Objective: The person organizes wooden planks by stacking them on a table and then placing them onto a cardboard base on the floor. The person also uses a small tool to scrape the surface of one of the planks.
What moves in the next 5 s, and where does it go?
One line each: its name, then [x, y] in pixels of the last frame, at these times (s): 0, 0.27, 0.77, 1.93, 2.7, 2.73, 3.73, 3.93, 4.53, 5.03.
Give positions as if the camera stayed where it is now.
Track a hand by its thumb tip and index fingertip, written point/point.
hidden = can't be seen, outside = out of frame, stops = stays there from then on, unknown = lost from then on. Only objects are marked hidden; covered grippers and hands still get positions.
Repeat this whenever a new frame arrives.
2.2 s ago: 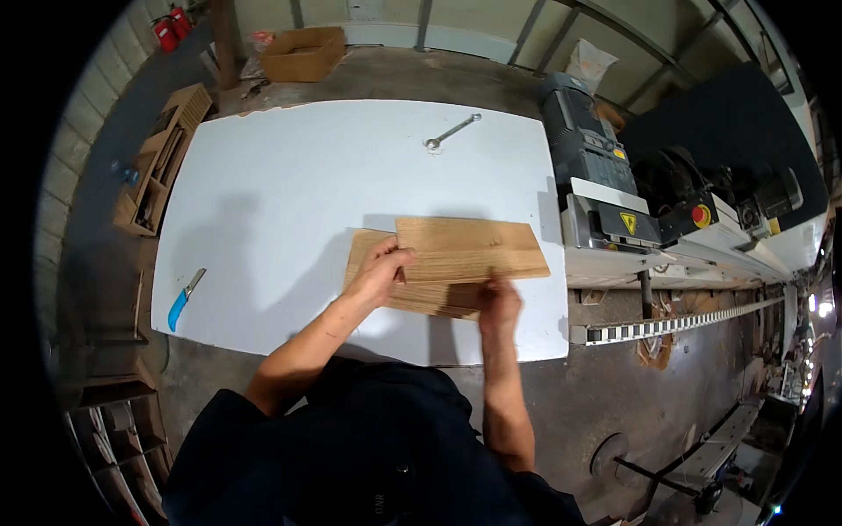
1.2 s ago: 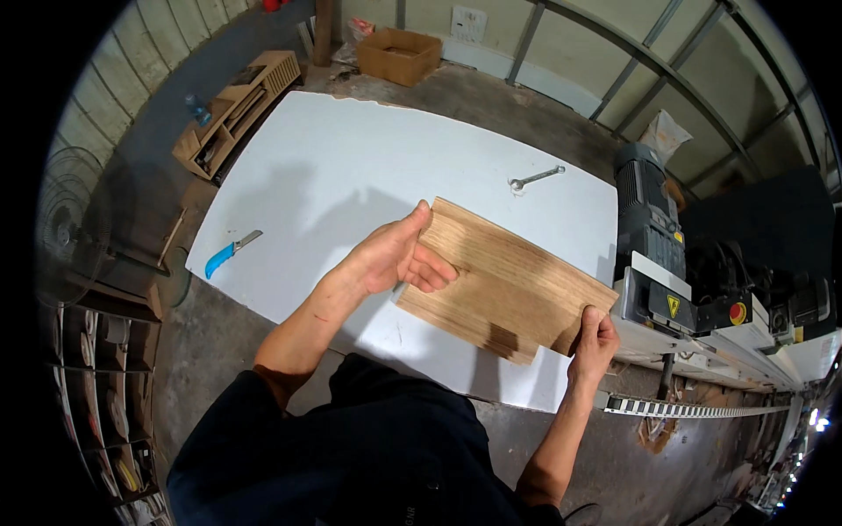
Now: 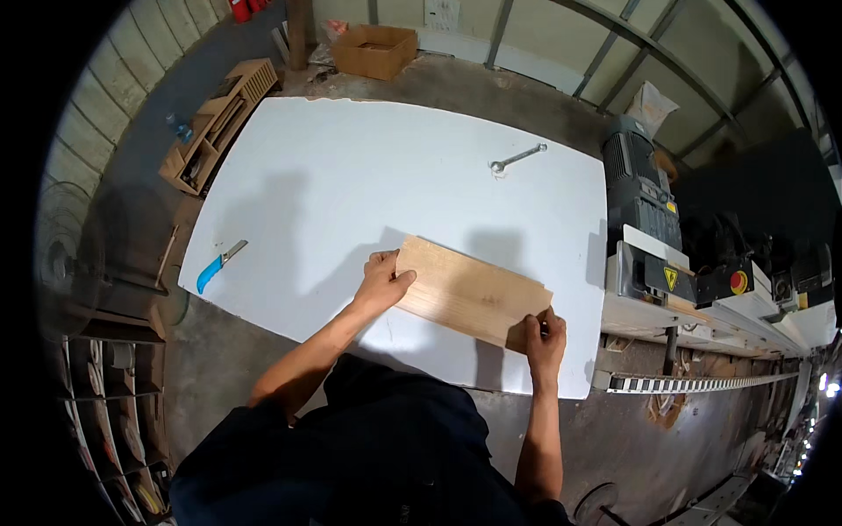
wooden plank: [471, 292] [469, 290] [464, 290] [451, 281] hidden hidden hidden hidden hidden hidden
wooden plank: [682, 305] [682, 305] [682, 305] [583, 287] [528, 291] [525, 291] [470, 294] [470, 295] stops
wooden plank: hidden hidden hidden hidden hidden hidden hidden [701, 315] [701, 315] [679, 285]
left hand: [414, 279]/[418, 259] [413, 272]/[397, 250] [408, 271]/[409, 256] [506, 287]/[515, 281] [427, 269]/[438, 259] [427, 267]/[437, 258] [426, 270]/[421, 267] [427, 269]/[422, 266] [424, 268]/[417, 263] [436, 260]/[422, 225]
right hand: [532, 322]/[544, 307] [530, 315]/[546, 310] [493, 308]/[521, 287] [503, 322]/[494, 319] [616, 323]/[602, 308] [609, 321]/[596, 308] [524, 303]/[523, 311] [543, 296]/[541, 303] [552, 298]/[542, 303] [616, 273]/[604, 276]

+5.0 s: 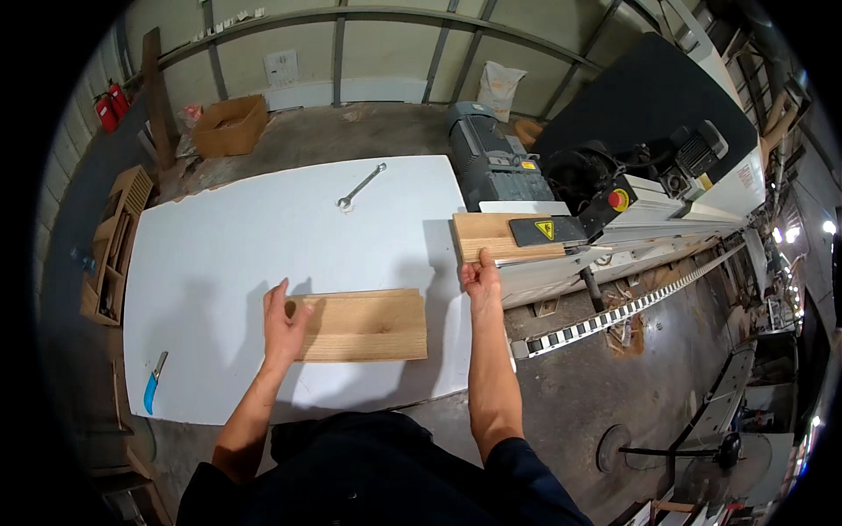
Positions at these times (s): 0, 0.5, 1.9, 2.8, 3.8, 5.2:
wooden plank: [507, 235] [360, 204] [227, 328] hidden hidden hidden
stack of wooden planks: [358, 334] [358, 334] [353, 335] [346, 318] [351, 319] [350, 525]
left hand: [309, 311]/[288, 285] [372, 299]/[378, 292] [294, 324]/[273, 306] [311, 346]/[285, 307] [308, 349]/[278, 300] [358, 495]/[383, 478]
right hand: [487, 248]/[477, 256] [400, 327]/[398, 324] [427, 329]/[440, 326] [410, 342]/[428, 299] [412, 350]/[426, 311] outside

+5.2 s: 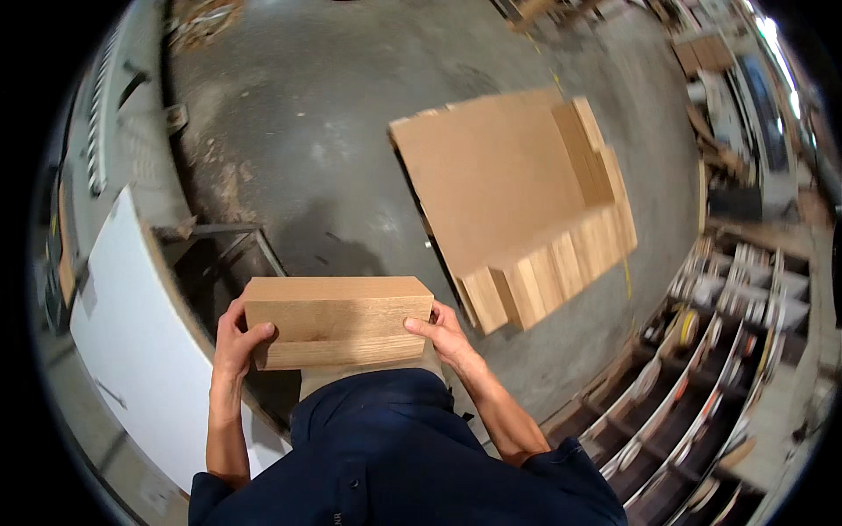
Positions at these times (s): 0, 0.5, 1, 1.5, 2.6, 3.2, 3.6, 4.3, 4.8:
stack of wooden planks: [339, 322] [465, 315] [482, 306] [480, 304] [480, 304] [483, 305] [482, 306] [490, 313] [487, 313]
left hand: [273, 332]/[263, 291] [453, 292]/[451, 273] [483, 284]/[478, 277] [483, 287]/[477, 275] [487, 289]/[471, 282] [467, 278]/[457, 280] [472, 289]/[469, 290] [430, 288]/[437, 299] [422, 293]/[427, 306]
right hand: [407, 323]/[406, 298] [484, 345]/[480, 340] [497, 335]/[495, 335] [501, 334]/[498, 333] [506, 336]/[502, 335] [506, 344]/[496, 342] [504, 342]/[495, 340] stops

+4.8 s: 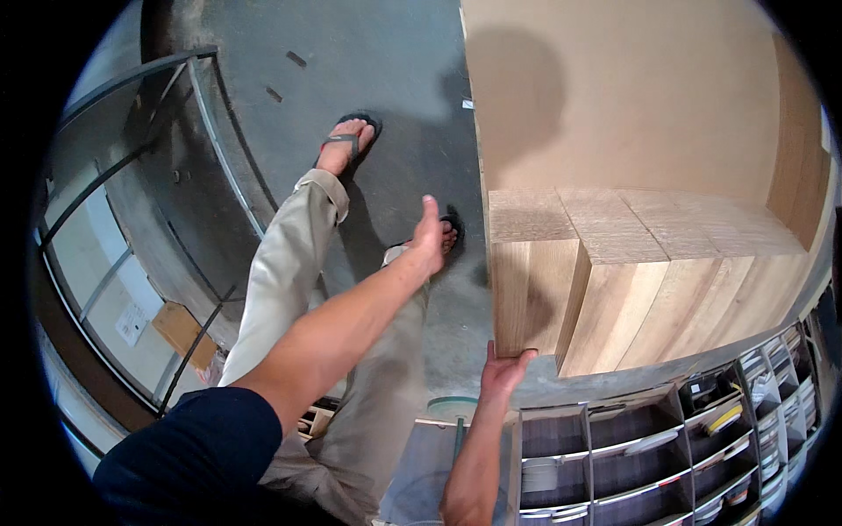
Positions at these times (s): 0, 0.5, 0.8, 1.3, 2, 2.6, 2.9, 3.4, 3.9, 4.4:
stack of wooden planks: [533, 287] [539, 309] stops
left hand: [432, 198]/[440, 219] [160, 285]/[179, 266] [56, 321]/[57, 306] unknown
right hand: [538, 355]/[526, 336] [489, 340]/[476, 343] [527, 251]/[509, 253] unknown

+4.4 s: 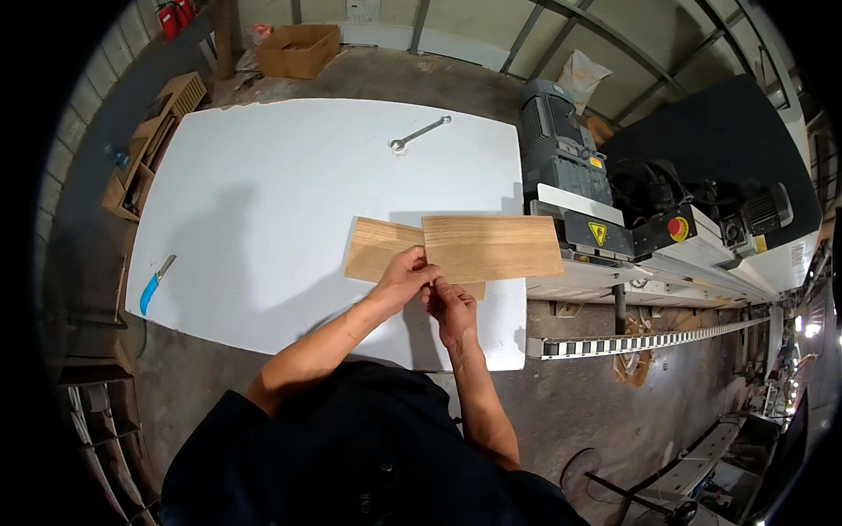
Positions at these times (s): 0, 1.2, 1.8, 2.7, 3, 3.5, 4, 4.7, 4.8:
wooden plank: [492, 247] [354, 266] [267, 305] [236, 322] stops
blue-handled knife: [155, 284] [155, 284] [148, 304] [279, 405] [280, 406] [282, 402] [277, 401] [266, 396] [266, 396]
left hand: [434, 269]/[436, 258] [240, 256]/[245, 247] [166, 315]/[160, 314] [304, 389]/[280, 378] [301, 387]/[279, 378] [304, 386]/[283, 377] [297, 385]/[277, 376] [286, 380]/[269, 371] [285, 380]/[268, 371]
right hand: [448, 275]/[443, 281] [392, 301]/[389, 287] [311, 324]/[325, 331] [256, 325]/[237, 295] stops

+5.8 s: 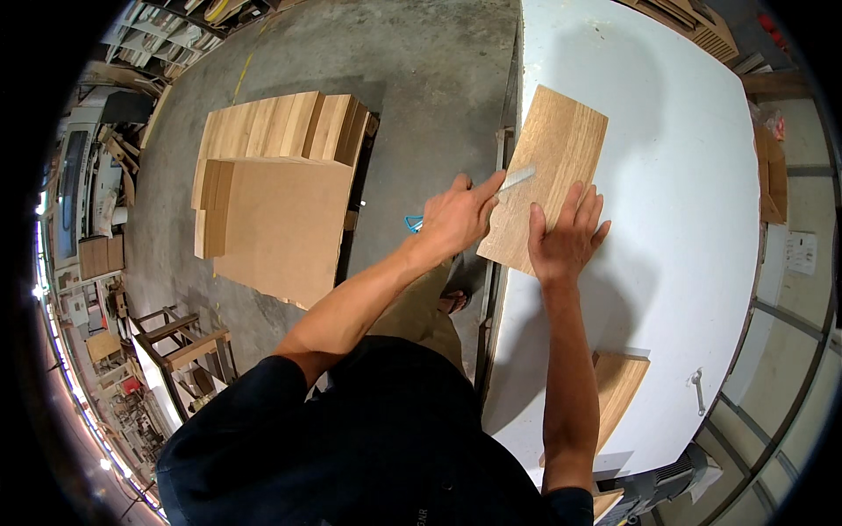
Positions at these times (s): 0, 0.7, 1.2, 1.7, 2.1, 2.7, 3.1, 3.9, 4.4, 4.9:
wooden plank: [616, 397] [616, 397] [616, 397] [616, 397] [616, 397] [616, 397] [616, 397] [616, 397] [603, 426] [613, 427]
wooden plank: [547, 179] [536, 179] [539, 180] [532, 179] [533, 176] [538, 183] [542, 176] [596, 399] [583, 437] [583, 437]
wooden plank: [605, 504] [605, 504] [605, 504] [605, 504] [605, 504] [605, 504] [605, 504] [605, 504] [633, 473] [636, 483]
blue-handled knife: [474, 200] [459, 138] [466, 184] [481, 105] [446, 285] [448, 229] [449, 120] [555, 68] stops
left hand: [492, 201]/[501, 175] [480, 124]/[486, 110] [484, 203]/[519, 198] [511, 98]/[531, 83] [454, 315]/[482, 324] [464, 257]/[505, 254] [461, 130]/[505, 109] [599, 343]/[619, 340] [643, 368]/[651, 347] [648, 362]/[650, 353]
right hand: [535, 209]/[581, 189] [531, 217]/[571, 188] [539, 216]/[575, 189] [545, 219]/[574, 190] [548, 219]/[578, 190] [547, 216]/[577, 189] [484, 213]/[562, 199] [521, 423]/[579, 413] [582, 457]/[579, 457] [569, 488]/[569, 478]

